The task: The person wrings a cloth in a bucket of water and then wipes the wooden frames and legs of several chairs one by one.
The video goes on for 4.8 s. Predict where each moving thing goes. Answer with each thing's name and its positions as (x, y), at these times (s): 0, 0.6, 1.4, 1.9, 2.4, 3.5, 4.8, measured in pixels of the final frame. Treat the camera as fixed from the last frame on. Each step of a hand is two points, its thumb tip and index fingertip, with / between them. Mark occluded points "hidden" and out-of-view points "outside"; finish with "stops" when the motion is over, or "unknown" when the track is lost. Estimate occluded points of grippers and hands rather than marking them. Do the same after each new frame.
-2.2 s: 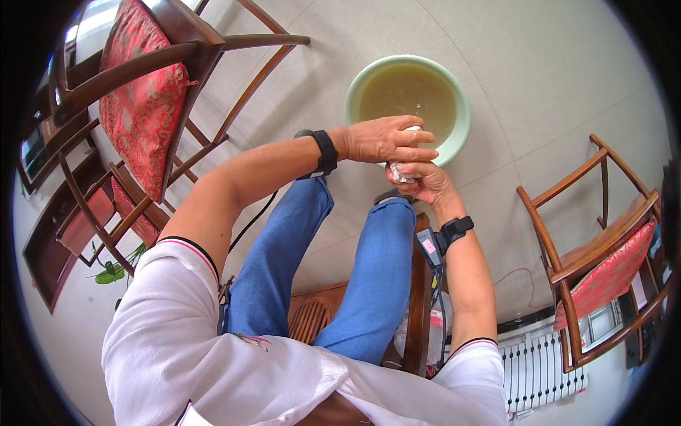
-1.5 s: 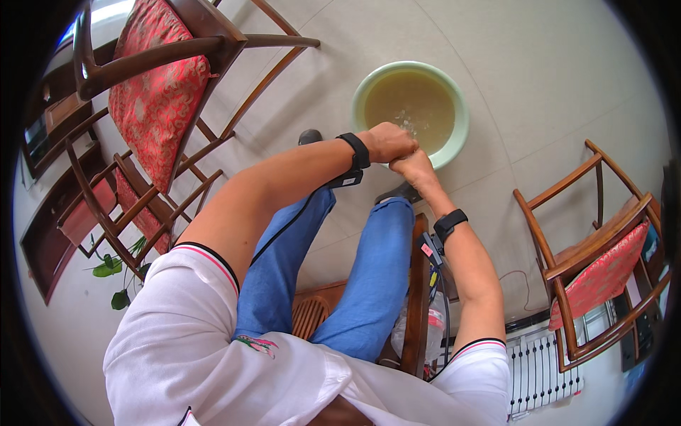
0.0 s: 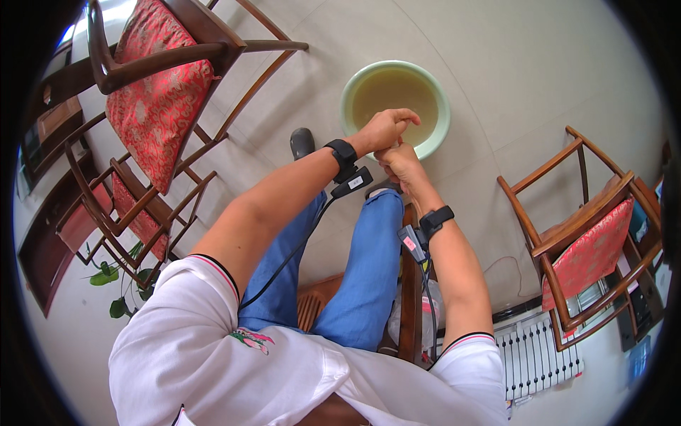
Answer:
white cleaning cloth: hidden hidden hidden (405, 190) (343, 202) (132, 354) (140, 326)
left hand: (409, 124)/(416, 125) (399, 128)/(404, 128) (412, 134)/(416, 133) (403, 183)/(408, 175) (346, 181)/(346, 157) (132, 372)/(136, 370) (143, 329)/(143, 322)
right hand: (376, 156)/(381, 155) (372, 157)/(384, 153) (382, 165)/(403, 148) (404, 199)/(412, 179) (316, 213)/(338, 193) (125, 346)/(128, 335) (131, 324)/(133, 323)

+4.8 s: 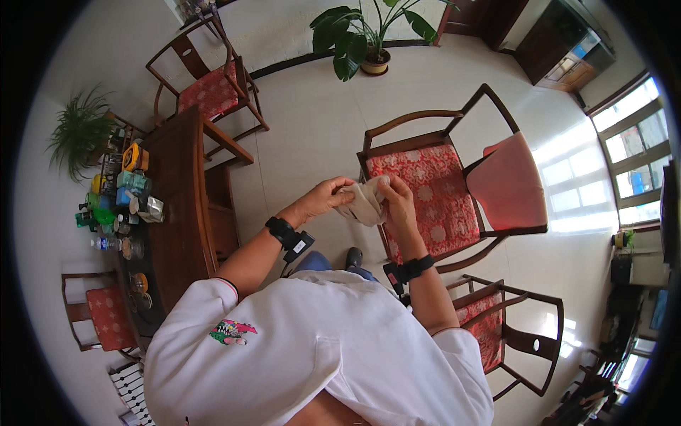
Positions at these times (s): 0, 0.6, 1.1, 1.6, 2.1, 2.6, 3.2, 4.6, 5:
white cleaning cloth: (365, 202) (324, 84) (385, 54) (438, 53) (490, 68) (530, 106) (537, 136) (542, 209) (534, 247)
pink towel: (511, 185) (511, 185) (511, 185) (511, 185) (511, 185) (511, 185) (511, 185) (548, 157) (563, 104)
left hand: (355, 197)/(359, 191) (312, 100)/(322, 84) (387, 46)/(393, 52) (446, 39)/(450, 47) (501, 57)/(501, 65) (523, 95)/(534, 112) (544, 135)/(537, 142) (545, 214)/(537, 218) (532, 233)/(529, 247)
right hand: (382, 180)/(379, 185) (340, 59)/(338, 63) (403, 52)/(405, 56) (448, 57)/(448, 60) (501, 76)/(502, 79) (526, 96)/(532, 104) (538, 143)/(536, 148) (531, 122)/(526, 128) (537, 69)/(532, 77)

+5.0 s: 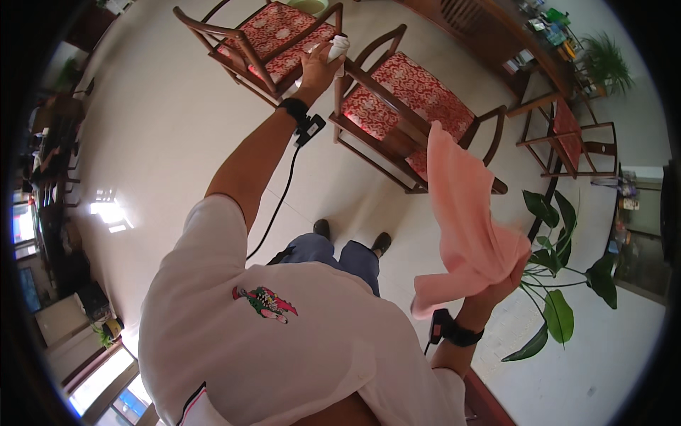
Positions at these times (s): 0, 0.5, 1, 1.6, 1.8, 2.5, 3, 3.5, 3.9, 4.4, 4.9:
white cleaning cloth: (335, 48) (335, 60) (416, 123) (463, 165) (472, 165) (392, 105) (314, 63) (390, 136) (390, 135) (394, 140) (383, 139)
pink towel: (468, 229) (503, 298) (516, 293) (514, 303) (506, 298) (487, 277) (468, 267) (490, 200) (467, 174) (454, 186) (444, 179)
left hand: (346, 61)/(339, 48) (363, 75)/(358, 62) (450, 149)/(450, 132) (495, 193)/(502, 176) (484, 196)/(503, 188) (386, 127)/(402, 128) (308, 84)/(316, 67) (392, 129)/(390, 126) (399, 137)/(390, 128) (417, 139)/(410, 133) (399, 135)/(389, 133)
right hand: (522, 256)/(514, 235) (543, 334)/(533, 329) (498, 298)/(491, 289) (526, 303)/(515, 289) (538, 295)/(529, 278) (538, 278)/(526, 262) (511, 269)/(490, 248) (531, 195)/(536, 189) (467, 178)/(470, 154) (473, 174)/(476, 149) (479, 179)/(484, 154)

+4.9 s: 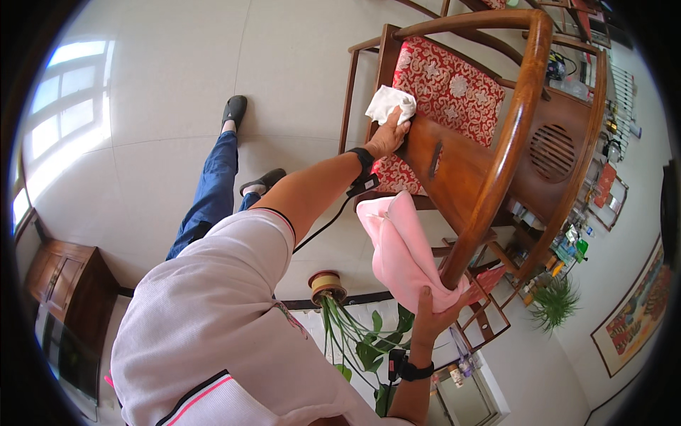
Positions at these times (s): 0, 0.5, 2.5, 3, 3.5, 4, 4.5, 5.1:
white cleaning cloth: (389, 104) (374, 136) (413, 30) (429, 9) (386, 31) (363, 46) (349, 35) (364, 63)
left hand: (408, 124)/(401, 109) (396, 132)/(391, 131) (419, 60)/(417, 49) (429, 47)/(437, 14) (392, 56)/(384, 41) (384, 62)/(386, 53) (338, 36)/(341, 32) (368, 86)/(379, 71)
right hand: (426, 287)/(459, 272) (425, 282)/(459, 266) (421, 285)/(456, 271) (416, 300)/(445, 283) (414, 308)/(443, 292) (410, 310)/(440, 294) (414, 294)/(437, 285) (414, 301)/(443, 285)

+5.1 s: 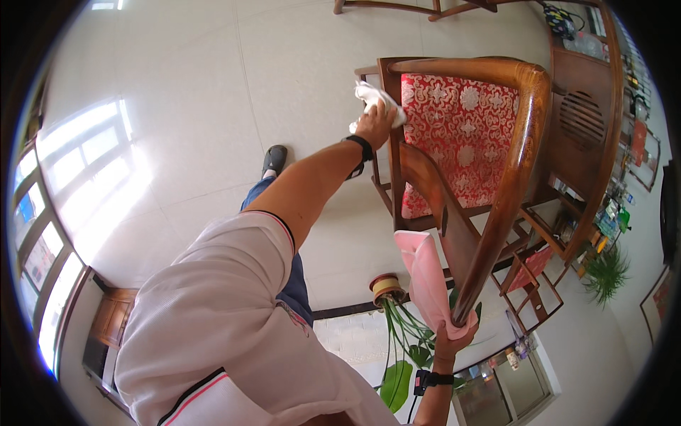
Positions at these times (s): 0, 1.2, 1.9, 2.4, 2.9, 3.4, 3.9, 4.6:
white cleaning cloth: (377, 102) (289, 299) outside (401, 215) (424, 195) (501, 142) (449, 188) (368, 248)
pink towel: (428, 281) (417, 257) (605, 298) (423, 157) (438, 160) (452, 152) (442, 145) (421, 97)
left hand: (386, 126)/(393, 108) (321, 313)/(356, 266) unknown
right hand: (443, 322)/(467, 308) (450, 418)/(464, 391) unknown

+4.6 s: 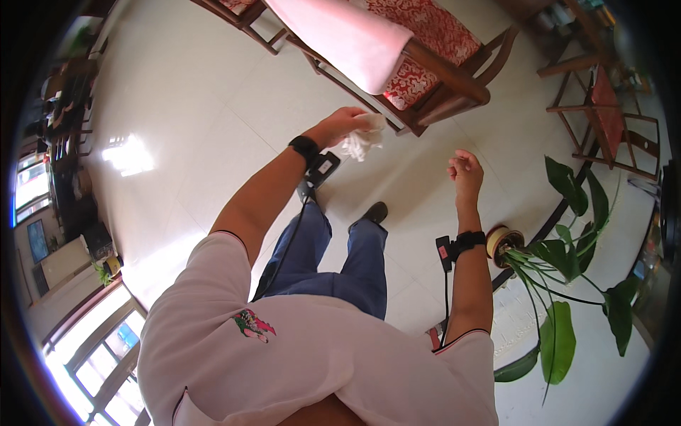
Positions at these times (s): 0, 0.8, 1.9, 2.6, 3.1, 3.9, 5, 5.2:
white cleaning cloth: (364, 136) (415, 108) (401, 110) (398, 152) (410, 133) (404, 128) (393, 139) (394, 137)
left hand: (372, 124)/(375, 121) (412, 126)/(419, 114) (396, 117)/(405, 111) (402, 143)/(409, 138) (398, 125)/(400, 120) (398, 123)/(398, 119) (390, 139)/(387, 135) (389, 137)/(389, 134)
right hand: (456, 159)/(457, 152) (437, 121)/(442, 114) (445, 117)/(446, 109) (410, 153)/(415, 142) (416, 136)/(441, 125) (406, 124)/(419, 121) (398, 133)/(402, 128) (400, 132)/(405, 127)

